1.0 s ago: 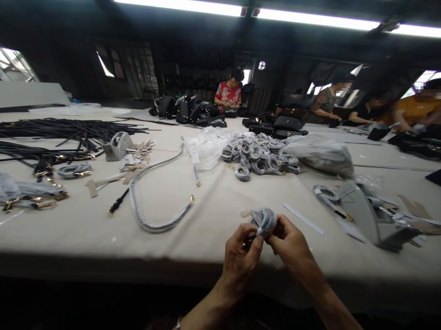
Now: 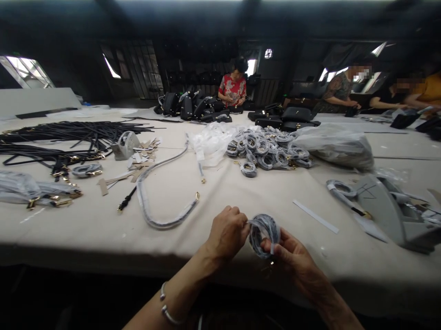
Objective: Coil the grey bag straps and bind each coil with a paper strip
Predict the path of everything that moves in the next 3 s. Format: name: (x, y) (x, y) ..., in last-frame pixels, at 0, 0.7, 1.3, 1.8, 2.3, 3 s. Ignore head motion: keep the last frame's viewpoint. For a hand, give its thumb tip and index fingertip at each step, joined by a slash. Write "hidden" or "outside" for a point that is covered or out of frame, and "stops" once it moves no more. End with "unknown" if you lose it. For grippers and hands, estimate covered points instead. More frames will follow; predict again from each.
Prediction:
coiled grey strap with gold clasps: (264, 236) (264, 239) (253, 227) (248, 227) (281, 172) (283, 160)
left hand: (249, 225)/(247, 232) (255, 232)/(260, 223) (246, 223)/(250, 214) (213, 195)/(216, 190) (213, 202)/(221, 198) (207, 201)/(213, 196)
right hand: (273, 244)/(264, 232) (283, 243)/(270, 228) (265, 253)/(252, 240) (246, 247)/(243, 234) (283, 182)/(283, 181) (273, 176)/(272, 174)

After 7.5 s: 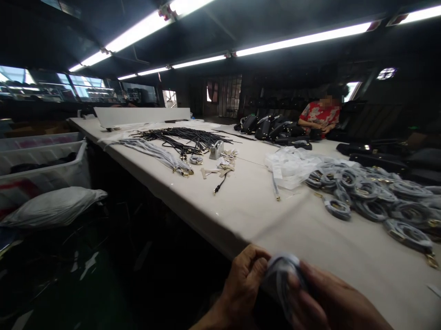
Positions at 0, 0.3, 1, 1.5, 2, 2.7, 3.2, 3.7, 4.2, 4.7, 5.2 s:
sleeved grey strap with gold clasps: (283, 277) (294, 237) (258, 278) (279, 221) (271, 254) (307, 208) (292, 226) (311, 272) (364, 306) (379, 304) (383, 311)
left hand: (268, 260)/(272, 263) (287, 273)/(295, 278) (251, 269)/(248, 266) (269, 252)/(275, 254) (242, 258)/(245, 252) (281, 248)/(284, 246) (296, 268)/(300, 277) (287, 264)/(292, 266) (339, 279)/(326, 277) (361, 287)/(348, 286) (374, 303)/(358, 294)
right hand: (300, 254)/(285, 270) (293, 250)/(278, 235) (263, 284)/(277, 309) (289, 217)/(270, 208) (268, 268)/(278, 276) (325, 203)/(298, 192) (288, 248)/(292, 251) (305, 285)/(323, 299) (365, 271)/(366, 312) (379, 266)/(374, 293) (376, 266)/(375, 289)

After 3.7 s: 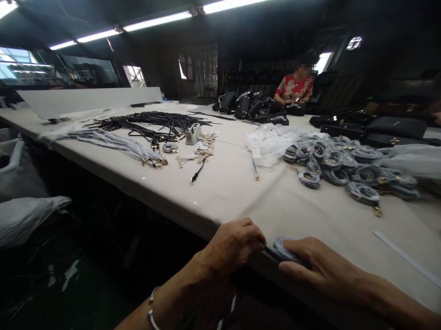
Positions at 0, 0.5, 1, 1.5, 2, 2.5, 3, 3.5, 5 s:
sleeved grey strap with gold clasps: (285, 251) (330, 275) (342, 269) (345, 274) (303, 225) (295, 225) (295, 222) (298, 224) (287, 208)
left hand: (262, 247)/(266, 249) (309, 256)/(298, 252) (327, 258)/(316, 254) (338, 271)/(324, 261) (302, 240)/(302, 236) (290, 233)/(295, 232) (293, 233)/(297, 233) (289, 231)/(296, 233) (283, 215)/(284, 223)
right hand: (279, 266)/(295, 272) (331, 241)/(331, 281) (342, 233)/(338, 260) (340, 232)/(339, 254) (316, 236)/(312, 230) (307, 238)/(308, 239) (303, 225)/(304, 228) (416, 262)/(413, 265) unknown

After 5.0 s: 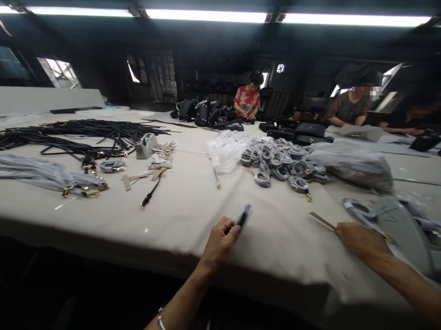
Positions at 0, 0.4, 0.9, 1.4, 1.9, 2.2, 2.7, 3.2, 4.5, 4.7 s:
sleeved grey strap with gold clasps: (244, 217) (250, 219) (254, 218) (256, 221) (267, 229) (267, 233) (267, 236) (268, 235) (262, 236) (261, 237)
white and brown paper strip: hidden (338, 211) (297, 225) (274, 239) (264, 225) (260, 226) (255, 235) (262, 231) (266, 242) (268, 243)
left hand: (241, 226)/(243, 234) (243, 222)/(244, 229) (250, 223)/(251, 231) (254, 230)/(256, 236) (264, 239)/(269, 240) (260, 245)/(263, 241) (261, 249)/(260, 239) (265, 239)/(259, 241) (266, 259)/(268, 253) (265, 257)/(264, 251)

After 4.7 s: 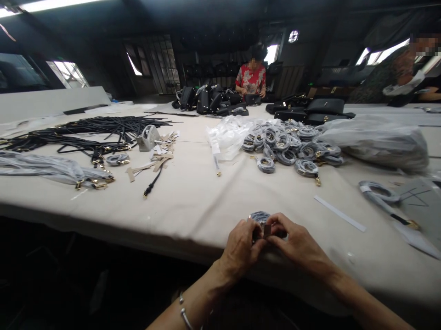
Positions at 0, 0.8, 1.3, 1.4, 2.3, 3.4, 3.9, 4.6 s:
sleeved grey strap with gold clasps: (260, 224) (270, 232) (287, 249) (298, 239) (295, 223) (279, 225) (269, 228) (262, 219)
white and brown paper strip: (266, 230) (273, 233) (287, 250) (290, 240) (283, 222) (275, 232) (265, 233) hidden
left hand: (263, 243)/(262, 237) (275, 237)/(267, 232) (287, 248)/(279, 238) (289, 244)/(277, 234) (287, 223)/(279, 220) (277, 241)/(268, 237) (276, 255)/(268, 247) (247, 236)/(243, 211)
right hand: (271, 235)/(267, 230) (277, 223)/(271, 234) (290, 260)/(275, 242) (345, 235)/(327, 223) outside (284, 242)/(284, 250) (275, 232)/(272, 226) (270, 215)/(268, 199)

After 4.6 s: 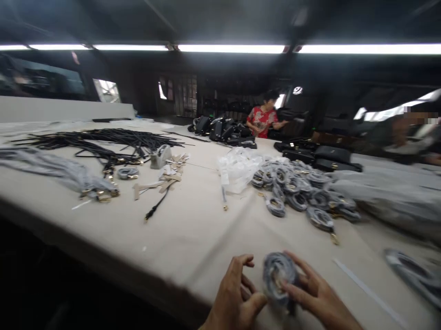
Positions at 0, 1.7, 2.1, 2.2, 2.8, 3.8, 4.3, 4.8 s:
bunch of long grey straps: (59, 170) (63, 168) (74, 169) (84, 165) (155, 185) (150, 209) (164, 225) (170, 198)
small grey strap coil: (128, 172) (128, 172) (128, 172) (140, 174) (215, 202) hidden hidden hidden
short black strap with gold clasp: (156, 206) (156, 206) (156, 206) (156, 206) (225, 237) hidden hidden (272, 259)
left hand: (260, 300)/(257, 261) (113, 194)/(113, 189) (135, 185)/(133, 181) (141, 184)/(140, 180) (212, 224)/(219, 215) (197, 250)/(198, 232) (0, 291)/(19, 287) (92, 187)/(95, 185)

